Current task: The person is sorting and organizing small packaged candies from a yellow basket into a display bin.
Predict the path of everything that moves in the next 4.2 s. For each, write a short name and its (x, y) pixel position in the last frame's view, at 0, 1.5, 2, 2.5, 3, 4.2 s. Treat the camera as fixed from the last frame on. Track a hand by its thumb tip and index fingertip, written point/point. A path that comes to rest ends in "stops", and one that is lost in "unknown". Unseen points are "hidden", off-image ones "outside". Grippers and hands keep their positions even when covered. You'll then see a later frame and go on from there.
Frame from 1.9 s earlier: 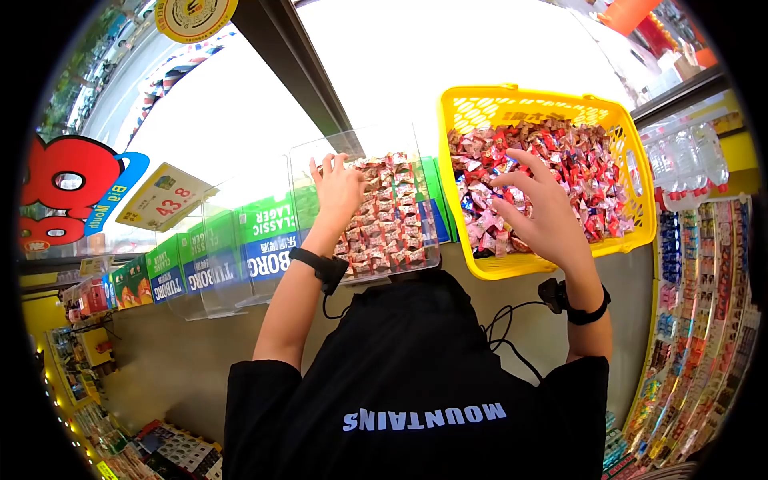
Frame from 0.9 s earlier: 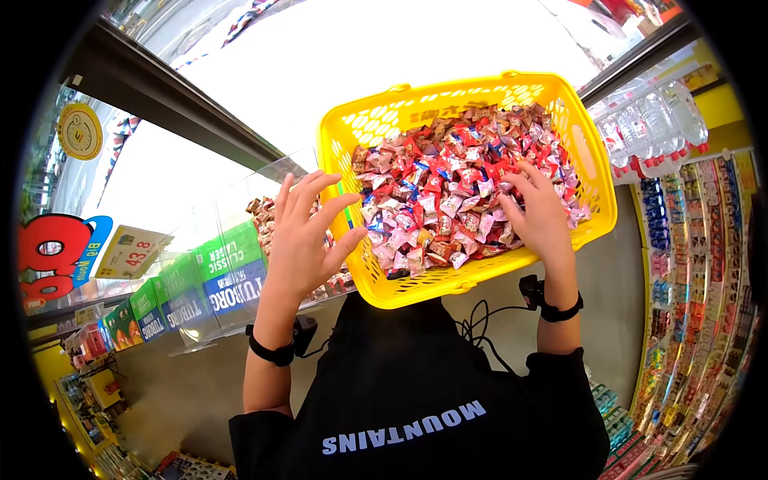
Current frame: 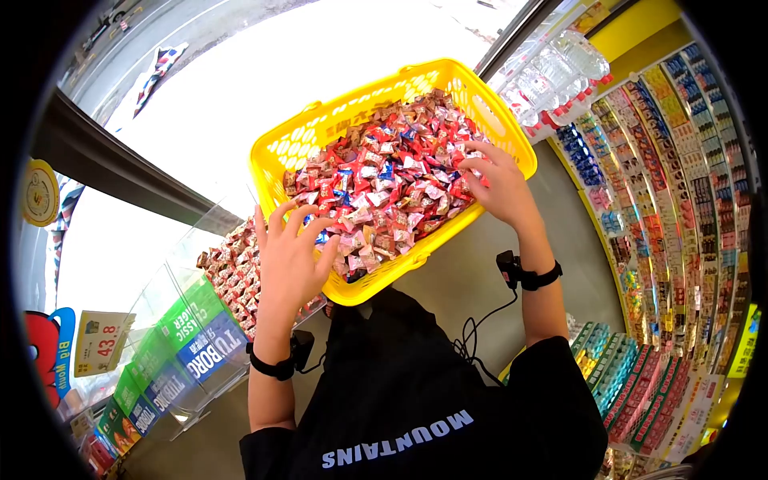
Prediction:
brown and white wrapped candy: hidden hidden hidden (447, 153) (473, 140) hidden
left hand: (333, 240)/(326, 224) (430, 170)/(433, 149) (448, 158)/(444, 140) (448, 157)/(451, 153) (482, 147)/(486, 146) (430, 193)/(404, 167)
right hand: (469, 173)/(463, 164) (502, 133)/(499, 118) (502, 134)/(499, 121) (503, 135)/(499, 123) (504, 143)/(504, 137) (506, 130)/(511, 109)

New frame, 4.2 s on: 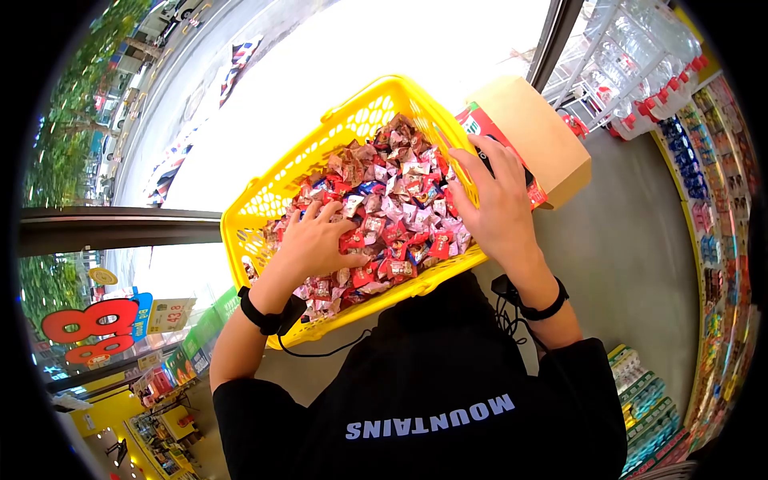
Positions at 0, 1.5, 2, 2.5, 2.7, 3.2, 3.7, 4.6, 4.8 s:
brown and white wrapped candy: hidden hidden (344, 166) (308, 278) (286, 321) (278, 316) (267, 325) (264, 268) (264, 255)
left hand: (362, 261)/(349, 226) (283, 297)/(277, 279) (277, 291)/(272, 283) (280, 298)/(265, 278) (292, 323)/(280, 304) (288, 317)/(275, 305) (274, 317)/(262, 312) (263, 271)/(262, 271) (265, 261)/(265, 261)
right hand: (455, 183)/(456, 151) (380, 227)/(356, 206) (360, 171)/(355, 173) (314, 276)/(303, 272) (291, 333)/(280, 335) (284, 314)/(272, 315) (269, 331)/(258, 327) (267, 325)/(257, 312) (275, 315)/(266, 303)

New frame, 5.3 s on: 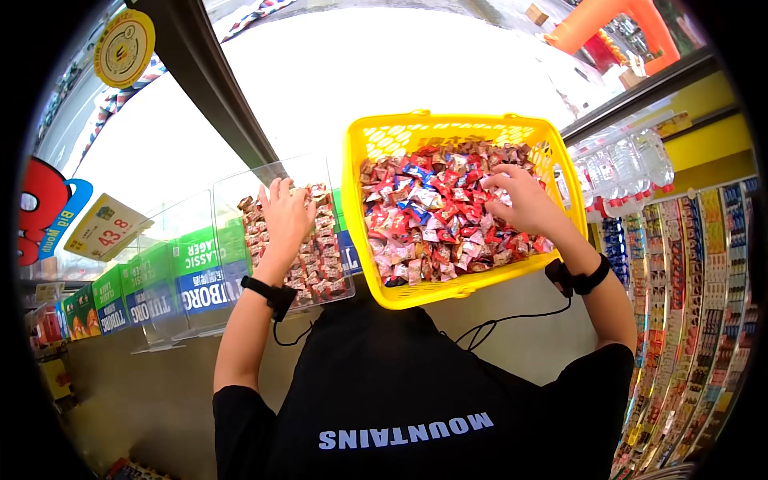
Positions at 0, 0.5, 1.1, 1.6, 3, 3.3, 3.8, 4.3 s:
brown and white wrapped candy: hidden (495, 153) (434, 219) (348, 267) (304, 244) (308, 239) (307, 235) (311, 231)
left hand: (312, 202)/(305, 197) (296, 218)/(291, 210) (309, 230)/(308, 212) (346, 280)/(343, 262) (302, 255)/(299, 240) (307, 252)/(295, 232) (301, 246)/(296, 231) (311, 240)/(303, 227)
right hand: (490, 207)/(488, 187) (501, 166)/(489, 156) (441, 228)/(449, 222) (362, 272)/(357, 262) (318, 247)/(302, 236) (322, 239)/(308, 230) (322, 237)/(309, 223) (325, 234)/(325, 226)

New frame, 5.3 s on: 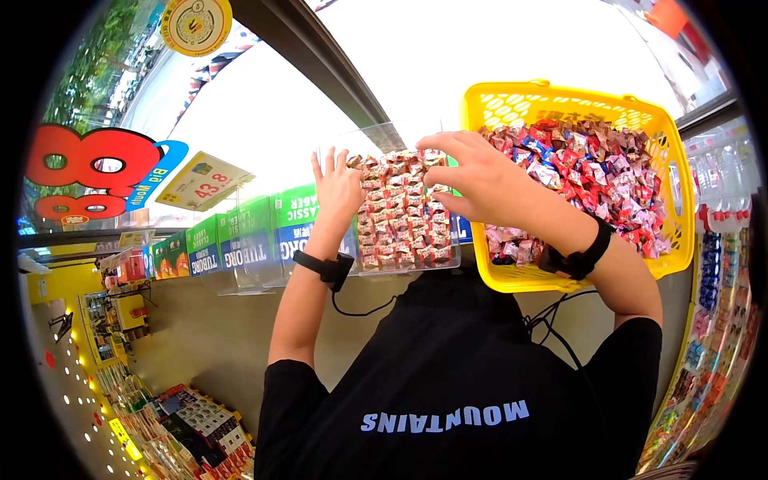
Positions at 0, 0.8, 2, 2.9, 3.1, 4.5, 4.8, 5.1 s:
left hand: (356, 190)/(358, 182) (386, 208)/(379, 181) (472, 210)/(476, 184) (476, 210)/(478, 177) (461, 220)/(474, 206) (458, 198)/(457, 160) (483, 211)/(502, 183) (478, 212)/(504, 185)
right hand: (440, 194)/(435, 184) (490, 127)/(492, 115) (536, 201)/(522, 170) (526, 248)/(504, 211) (518, 262)/(487, 232) (584, 171)/(575, 138) (560, 179)/(543, 134) (556, 227)/(518, 201)

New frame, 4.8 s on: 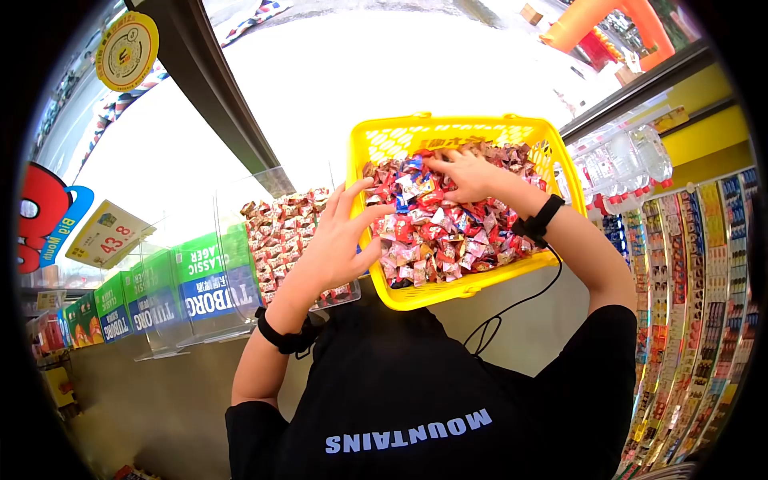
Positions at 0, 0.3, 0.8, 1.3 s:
right hand: (446, 200)/(426, 161) (447, 244)/(407, 226) (474, 225)/(442, 199) (460, 203)/(450, 195)

